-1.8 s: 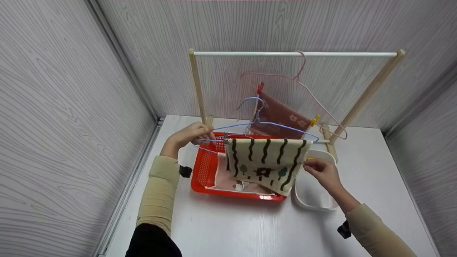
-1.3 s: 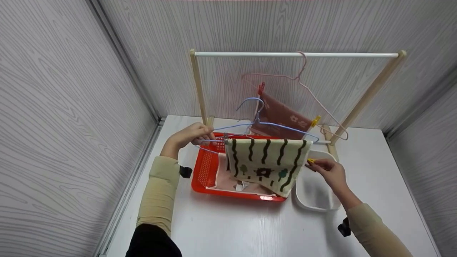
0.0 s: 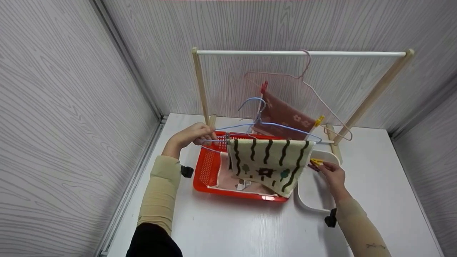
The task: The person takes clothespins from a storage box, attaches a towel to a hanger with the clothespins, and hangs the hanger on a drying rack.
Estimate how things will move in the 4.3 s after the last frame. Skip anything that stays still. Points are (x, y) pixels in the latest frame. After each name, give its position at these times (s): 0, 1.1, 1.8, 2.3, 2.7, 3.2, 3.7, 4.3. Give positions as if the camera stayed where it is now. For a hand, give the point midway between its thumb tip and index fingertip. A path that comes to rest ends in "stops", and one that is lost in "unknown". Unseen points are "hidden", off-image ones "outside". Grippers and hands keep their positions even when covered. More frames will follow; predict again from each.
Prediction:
purple clothespin: (313, 167) (313, 167) (312, 168) (312, 168) (313, 168) (312, 169) (314, 174) (314, 177)
right hand: (318, 161) (312, 165) (310, 170) (311, 171) (312, 171) (310, 171) stops

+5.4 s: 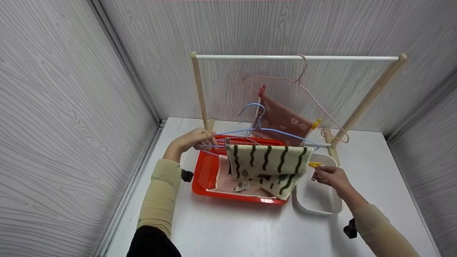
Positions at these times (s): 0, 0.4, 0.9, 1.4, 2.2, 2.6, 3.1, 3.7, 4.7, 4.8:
purple clothespin: (314, 177) (316, 175) (316, 172) (317, 166) (320, 160) (321, 155) (319, 152) (315, 154) stops
right hand: (311, 166) (312, 164) (314, 162) (316, 158) (320, 157) (323, 153) (320, 150) (315, 151) stops

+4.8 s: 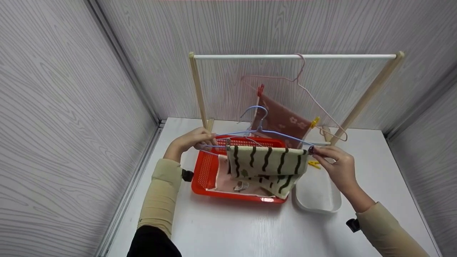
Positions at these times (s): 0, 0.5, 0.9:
right hand: (311, 148) (311, 147) (315, 140)

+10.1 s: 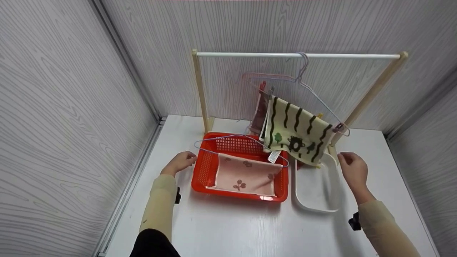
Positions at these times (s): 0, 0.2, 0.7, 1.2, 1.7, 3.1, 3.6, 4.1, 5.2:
pinkish-red clothespin: (299, 166) (299, 166) (299, 166) (299, 166) (299, 166) (305, 172) (306, 174) (306, 172) (317, 146)
right hand: (337, 150) (334, 153) (325, 164) (314, 177) (317, 191) (307, 170) (302, 172) (302, 172) (312, 143)

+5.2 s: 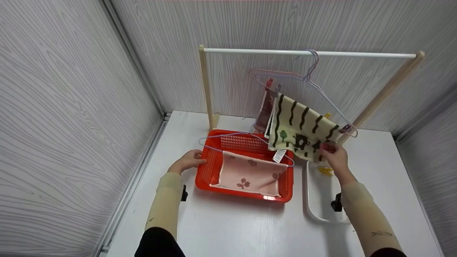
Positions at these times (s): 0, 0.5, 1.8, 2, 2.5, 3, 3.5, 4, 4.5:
pinkish-red clothespin: (325, 148) (323, 142) (319, 143) (318, 143) (314, 147) (310, 151) (308, 155) (307, 159) (307, 161)
left hand: (203, 154) (203, 154) (204, 154) (203, 154) (202, 154) (203, 154) (203, 154) (201, 156) (194, 149)
right hand: (319, 143) (320, 137) (316, 136) (315, 137) (311, 140) (308, 144) (304, 148) (303, 152) (302, 155)

